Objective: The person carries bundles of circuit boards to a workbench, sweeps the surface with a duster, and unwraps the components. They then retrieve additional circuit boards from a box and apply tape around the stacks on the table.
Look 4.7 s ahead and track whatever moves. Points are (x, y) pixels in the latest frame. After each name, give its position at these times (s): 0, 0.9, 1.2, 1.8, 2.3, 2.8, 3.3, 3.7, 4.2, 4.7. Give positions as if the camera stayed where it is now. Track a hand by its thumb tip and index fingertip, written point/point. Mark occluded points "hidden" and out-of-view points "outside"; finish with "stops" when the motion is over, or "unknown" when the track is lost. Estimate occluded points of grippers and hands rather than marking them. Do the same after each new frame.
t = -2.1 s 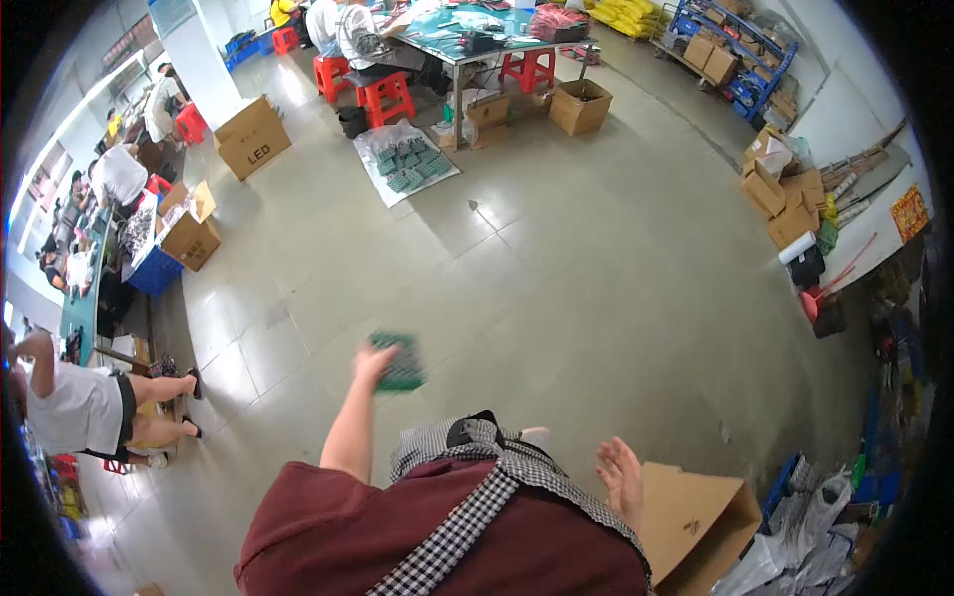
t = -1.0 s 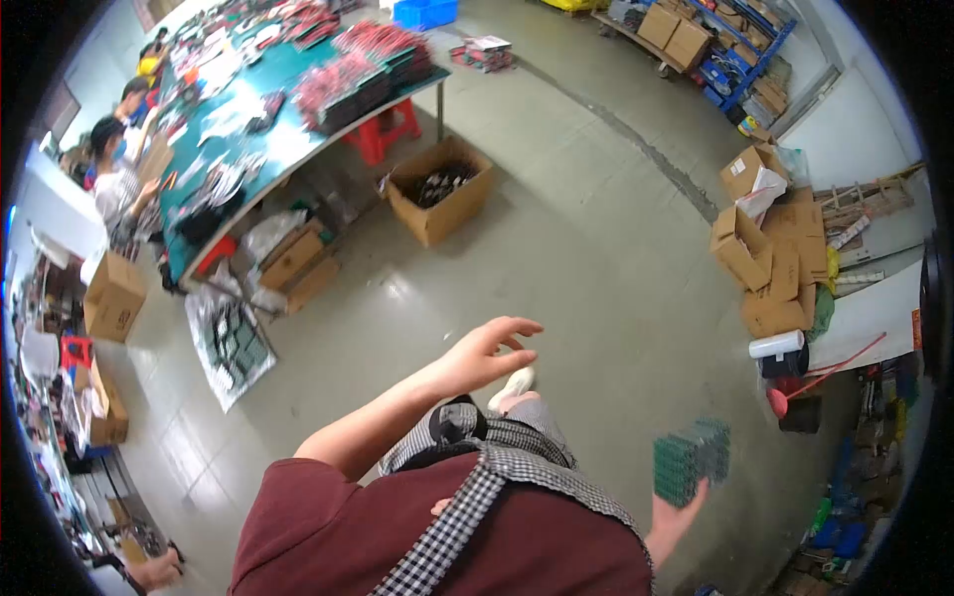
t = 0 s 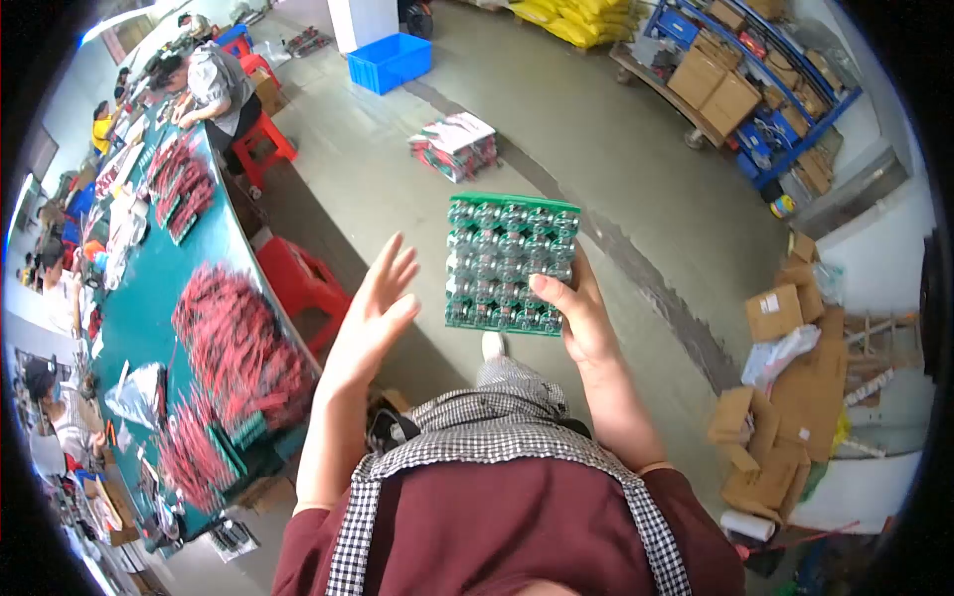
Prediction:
stack of green circuit boards: (510, 265) (300, 32) (295, 20) (273, 10) (263, 0) outside (225, 17) (220, 16) (201, 27) (191, 25)
clear plastic wrap strip: (507, 268) (300, 32) (296, 21) (272, 2) outside outside (228, 7) (208, 17) (205, 13) (181, 24)
left hand: (417, 296)/(395, 239) (281, 33)/(296, 34) (280, 21)/(290, 23) (261, 13)/(267, 13) (255, 1)/(260, 3) outside/(251, 3) (224, 14)/(223, 19) (207, 20)/(215, 23) (196, 29)/(199, 30) (184, 27)/(192, 27)
right hand: (540, 274)/(541, 228) outside outside outside outside outside outside (206, 17)/(204, 19) (209, 5)/(210, 6) (177, 13)/(175, 15)

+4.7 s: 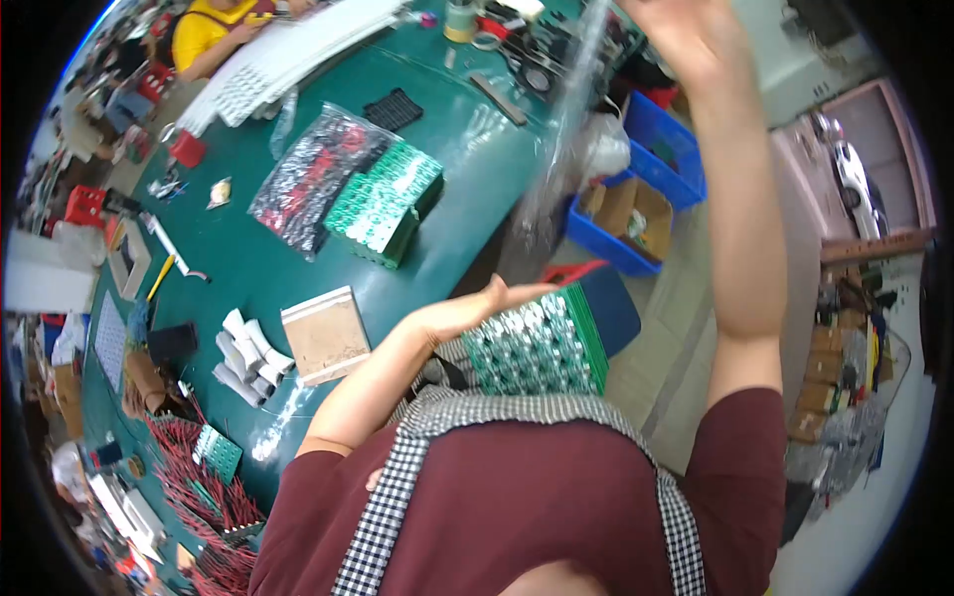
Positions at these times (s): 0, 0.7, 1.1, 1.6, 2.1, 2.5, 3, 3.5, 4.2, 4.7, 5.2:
stack of green circuit boards: (537, 346) (511, 150) (490, 124) (531, 107) (524, 108) (540, 107) (509, 121) (475, 142) (532, 163) (589, 132) (505, 123)
clear plastic wrap strip: (559, 149) (629, 204) (539, 108) (486, 62) (549, 48) (488, 29) (522, 92) hidden hidden hidden hidden
left hand: (495, 285)/(547, 289) (488, 142)/(488, 144) (466, 122)/(461, 130) (480, 85)/(492, 110) (530, 118)/(485, 98) (542, 118)/(504, 90) (507, 125)/(481, 114) (444, 154)/(455, 150) (525, 153)/(520, 156) (570, 150)/(571, 143) (489, 150)/(511, 136)
right hand: outside (702, 101)/(701, 110) (553, 99)/(525, 113) (456, 43)/(455, 56) (567, 36)/(546, 48) (449, 20)/(440, 29) (510, 88)/(515, 94) (596, 182)/(594, 185) (634, 125)/(631, 134) (592, 99)/(564, 122) (507, 106)/(473, 148)

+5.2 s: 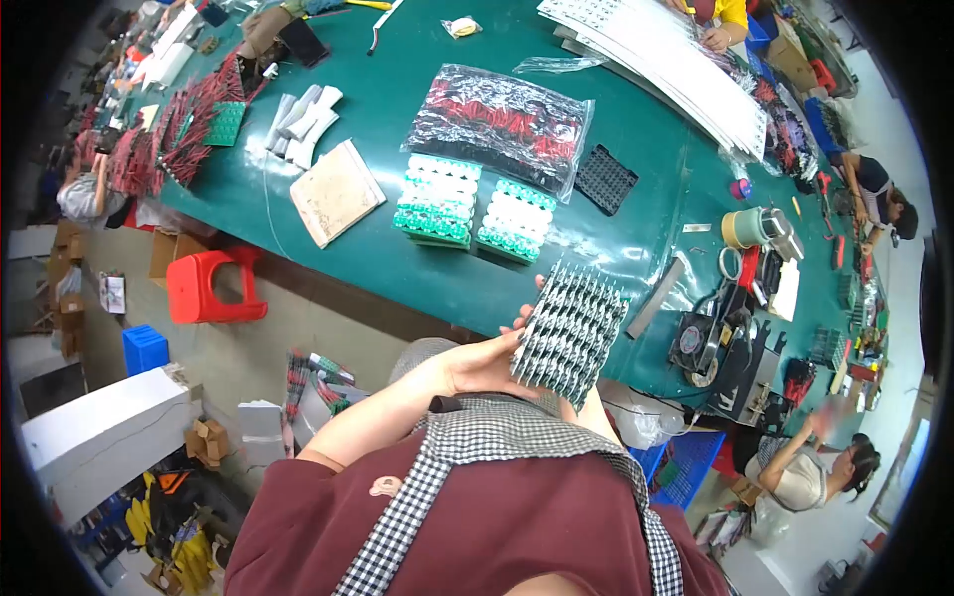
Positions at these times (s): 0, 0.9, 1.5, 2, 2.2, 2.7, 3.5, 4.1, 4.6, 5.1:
stack of green circuit boards: (571, 334) (555, 292) (557, 299) (615, 299) (640, 276) (606, 292) (551, 246) stops
small wrapped stack of green circuit boards: (516, 221) (516, 221) (516, 221) (514, 226) (533, 230) (543, 244) (528, 236) stops
tall wrapped stack of green circuit boards: (437, 201) (437, 201) (437, 201) (437, 201) (437, 201) (437, 201) (437, 201) (443, 203) (463, 218) (456, 214)
left hand: (520, 325)/(554, 344) (550, 306)/(517, 251) (551, 313)/(526, 264) (530, 237)/(493, 237) (540, 249)/(497, 231) (533, 224)/(530, 198) (468, 287)/(474, 278) (394, 174)/(414, 192) (434, 212)/(419, 189) (421, 212)/(411, 190)
right hand: (593, 331)/(536, 299) (571, 285)/(579, 266) (569, 293)/(585, 273) (641, 295)/(628, 286) (670, 280)/(652, 270) (631, 288)/(622, 270) (556, 233)/(570, 216) (494, 198)/(487, 208) (506, 231)/(487, 227) (499, 215)/(484, 216)

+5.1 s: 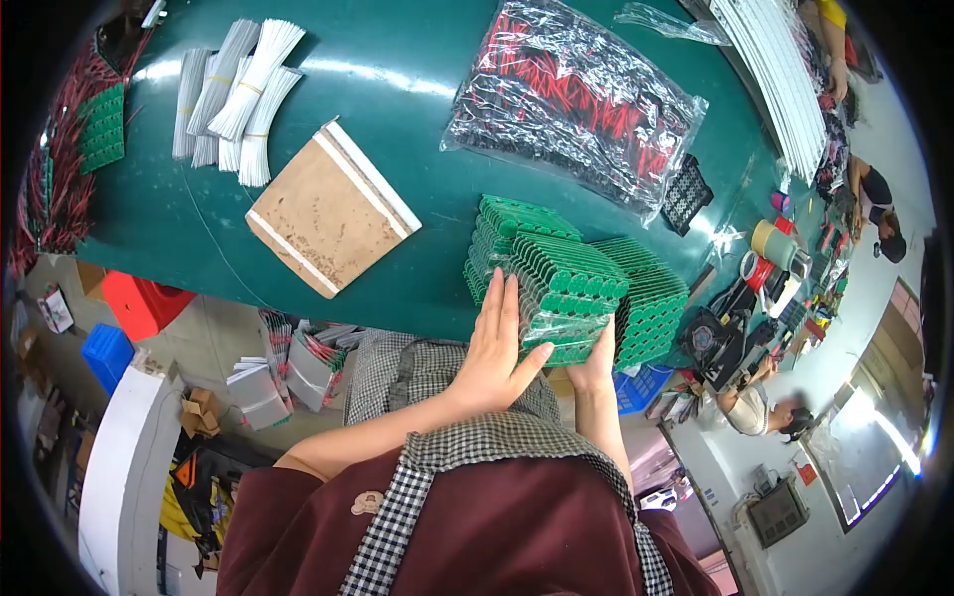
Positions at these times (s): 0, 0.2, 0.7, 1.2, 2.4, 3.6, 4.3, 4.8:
tall wrapped stack of green circuit boards: (555, 291) (555, 293) (536, 287) (521, 267) (503, 252) (486, 256) (270, 208) (273, 198)
brown cardboard pad with white edges: (332, 209) (332, 209) (332, 209) (332, 209) (177, 249) (154, 233) stops
left hand: (548, 349)/(508, 280) (545, 345)/(507, 277) (514, 316)/(485, 256) (479, 240)/(483, 211) (164, 299)/(163, 284) (425, 192)/(434, 184) (207, 222)/(230, 201) (580, 284)/(571, 264)
right hand: (610, 302)/(581, 280) (614, 302)/(581, 279) (615, 299)/(579, 275) (592, 270)/(552, 252) (573, 311)/(542, 294) (539, 253)/(501, 239) (547, 317)/(517, 258) (683, 286)/(647, 267)

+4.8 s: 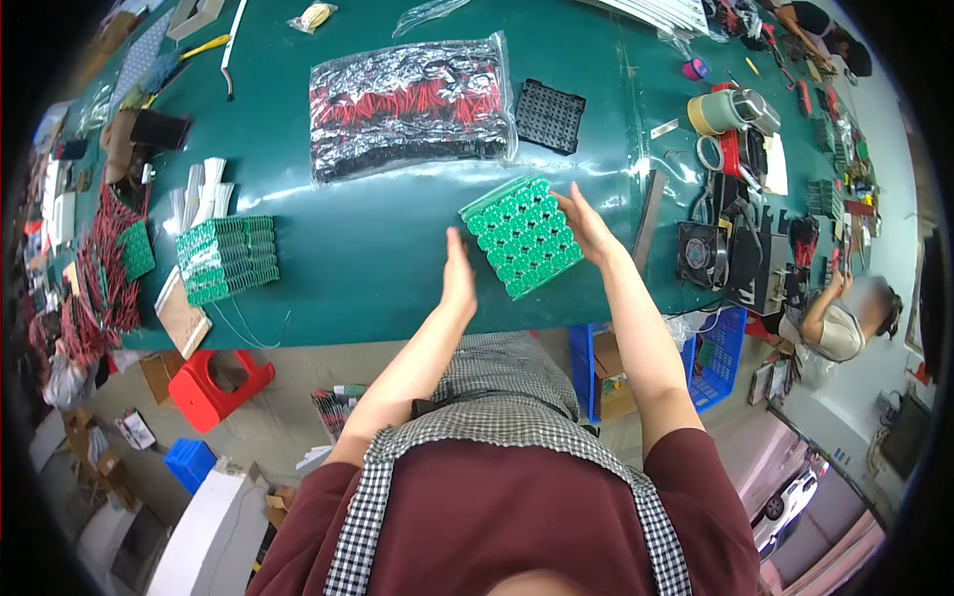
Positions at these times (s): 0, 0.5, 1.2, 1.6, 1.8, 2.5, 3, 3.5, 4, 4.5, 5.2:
stack of green circuit boards: (523, 237) (421, 269) (298, 338) (320, 320) (312, 317) (297, 323) (296, 336) (243, 324) (245, 333) stops
thin metal blade: (663, 128) (663, 128) (663, 128) (663, 128) (663, 128) (663, 128) (663, 128) (663, 128) (663, 128) (557, 149) (318, 242)
left hand: (447, 233)/(457, 229) (367, 238)/(401, 234) (259, 320)/(280, 308) (300, 309)/(310, 290) (279, 316)/(277, 301) (231, 327)/(223, 318) (258, 331)/(278, 316) (232, 327)/(242, 315) (157, 338)/(163, 326) (194, 387)/(185, 380) (207, 251)/(187, 228)
right hand: (574, 186)/(543, 197) (467, 237)/(435, 244) (332, 328)/(334, 319) (336, 316)/(330, 310) (336, 293)/(334, 288) (294, 329)/(312, 310) (303, 309)/(296, 316) (260, 299)/(264, 298) (530, 245)/(529, 244) (664, 132)/(664, 133) (323, 233)/(324, 232)

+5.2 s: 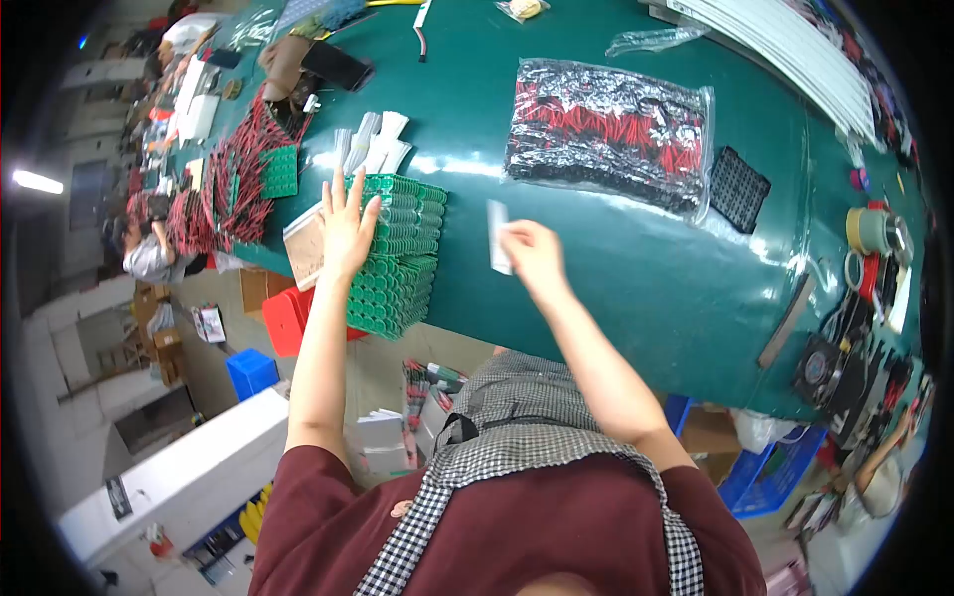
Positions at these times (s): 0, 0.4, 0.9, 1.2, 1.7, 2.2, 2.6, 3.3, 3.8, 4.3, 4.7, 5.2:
thin metal blade: (499, 237) (414, 218) (413, 222) (412, 224) (433, 224) (415, 205) (410, 211) (405, 223) (441, 228) (439, 217) stops
right hand: (510, 231)/(509, 230) (414, 212)/(419, 214) (412, 213)/(417, 215) (413, 217)/(418, 218) (433, 223)/(434, 227) (423, 212)/(426, 211) (417, 223)/(421, 224) (411, 228)/(416, 233) (446, 230)/(450, 232) (443, 219)/(447, 222) stops

